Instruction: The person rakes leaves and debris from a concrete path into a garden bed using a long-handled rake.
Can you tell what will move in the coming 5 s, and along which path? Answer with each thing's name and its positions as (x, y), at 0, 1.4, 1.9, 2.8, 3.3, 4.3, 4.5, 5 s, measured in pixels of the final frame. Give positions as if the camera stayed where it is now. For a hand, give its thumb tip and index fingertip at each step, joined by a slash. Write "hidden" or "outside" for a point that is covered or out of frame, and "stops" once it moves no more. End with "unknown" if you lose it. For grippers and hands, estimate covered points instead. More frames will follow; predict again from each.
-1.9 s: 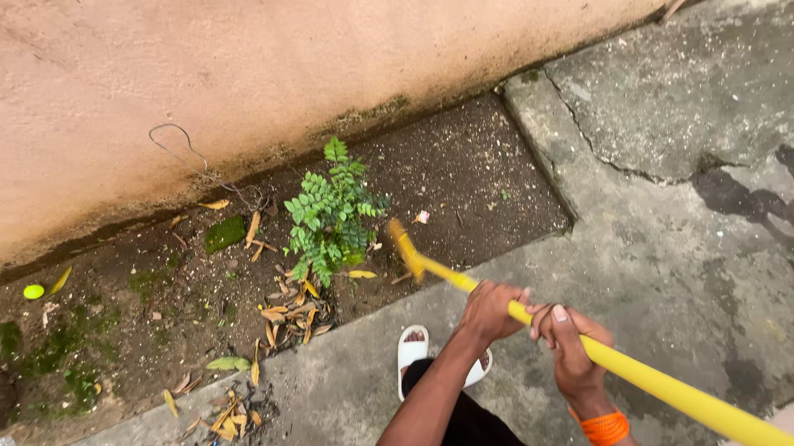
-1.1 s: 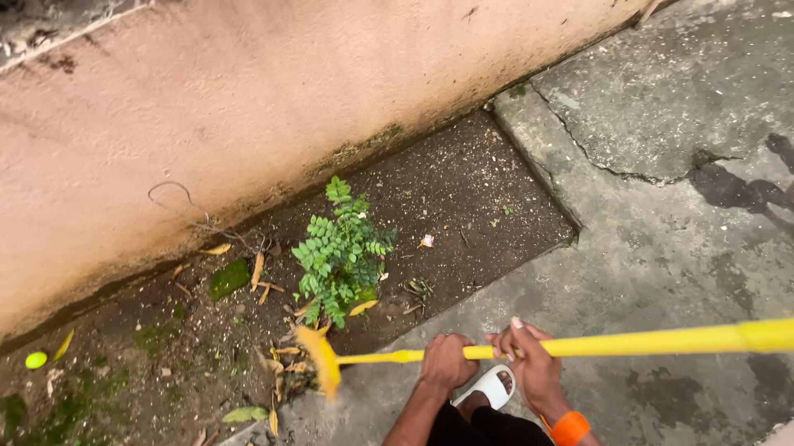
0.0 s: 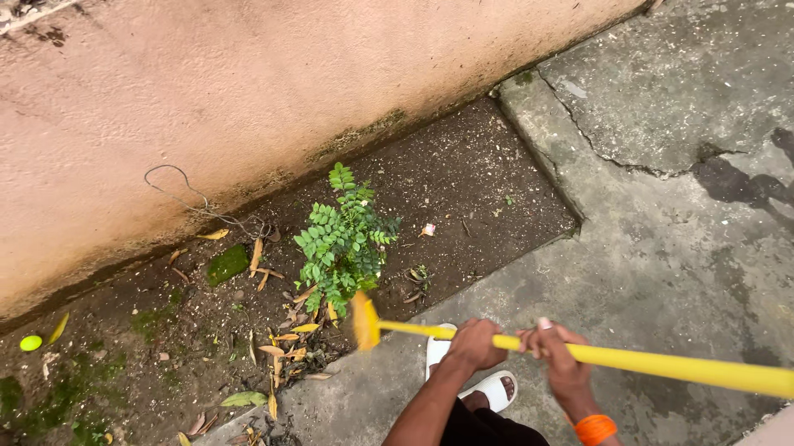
yellow long-handled broom: (506, 342) (577, 329) (541, 330) (565, 299) (567, 320) (636, 271) (668, 254) (639, 255)
left hand: (501, 349)/(497, 338) (575, 328)/(572, 329) (544, 341)/(535, 336) (580, 306)/(568, 305) (557, 331)/(556, 327) (634, 281)/(621, 283) (667, 255)/(648, 265) (648, 260)/(637, 259)
right hand: (546, 322)/(537, 351) (651, 330)/(622, 359) (579, 318)/(566, 344) (582, 311)/(571, 308) (623, 298)/(614, 329) (693, 257)/(680, 283) (740, 237)/(720, 267) (662, 247)/(655, 265)

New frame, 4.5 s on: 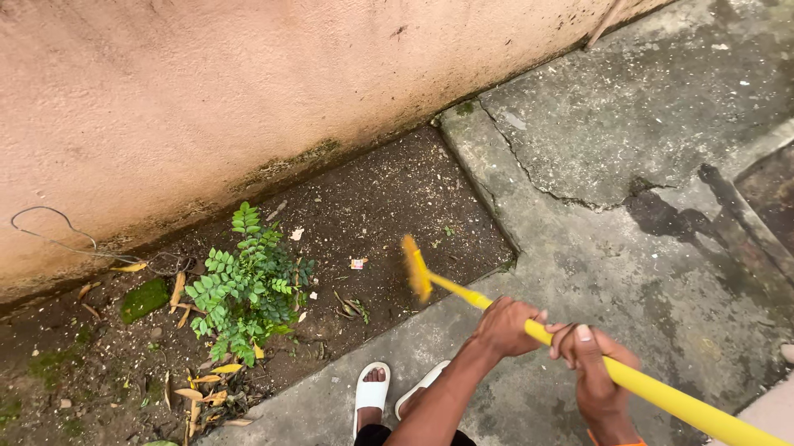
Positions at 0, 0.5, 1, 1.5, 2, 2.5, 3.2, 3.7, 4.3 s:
yellow long-handled broom: (537, 331) (528, 318) (501, 331) (443, 275) (357, 317) (386, 280) (321, 340) (337, 310) (335, 333)
small pink and white wrapper: (357, 264) (357, 264) (333, 270) (202, 434) stops
left hand: (547, 324)/(530, 333) (543, 319)/(534, 317) (495, 334)/(494, 330) (461, 278)/(456, 274) (382, 323)/(373, 313) (386, 264)/(378, 260) (343, 341)/(341, 342) (370, 316)/(355, 306) (369, 329)/(362, 329)
right hand: (587, 329)/(570, 358) (539, 318)/(533, 335) (548, 319)/(537, 349) (448, 265)/(441, 281) (364, 297)/(359, 322) (333, 259)/(343, 281) (317, 309)/(331, 344) (324, 300)/(328, 325) (334, 312)/(344, 352)

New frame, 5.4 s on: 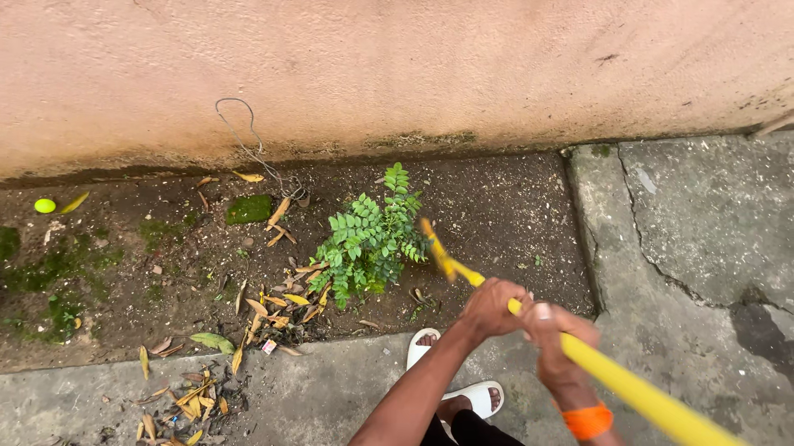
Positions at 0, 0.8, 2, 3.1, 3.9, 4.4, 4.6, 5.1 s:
yellow long-handled broom: (515, 307) (502, 352) (434, 392) (428, 405) (417, 396) (405, 420) (406, 409) (385, 408)
left hand: (530, 319)/(523, 309) (507, 354)/(497, 348) (452, 404)/(448, 393) (445, 417)/(444, 402) (443, 410)/(437, 400) (399, 413)/(401, 409) (424, 410)/(417, 404) (391, 409)/(389, 397)
right hand: (544, 313)/(528, 326) (555, 349)/(544, 388) (442, 402)/(428, 421) (439, 409)/(423, 436) (413, 411)/(407, 412) (454, 425)/outside (426, 428)/outside (407, 407)/(396, 438)

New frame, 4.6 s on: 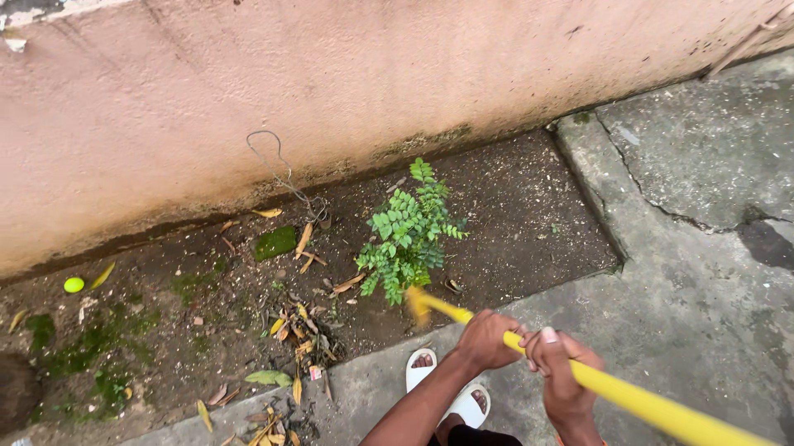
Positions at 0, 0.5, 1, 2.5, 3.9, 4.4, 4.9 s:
yellow long-handled broom: (514, 341) (485, 358) (524, 310) (378, 343) (387, 296) (371, 333) (369, 308)
pile of dry leaves: (300, 334) (300, 334) (300, 334) (264, 334) (222, 315) stops
left hand: (522, 347)/(514, 345) (483, 366)/(478, 357) (524, 302)/(509, 308) (386, 344)/(382, 343) (411, 289)/(396, 291) (380, 337)/(375, 333) (393, 297)/(382, 301)
right hand: (549, 335)/(540, 362) (515, 339)/(513, 368) (575, 300)/(568, 329) (396, 318)/(400, 353) (367, 317)/(372, 333) (386, 325)/(383, 354) (357, 324)/(360, 340)

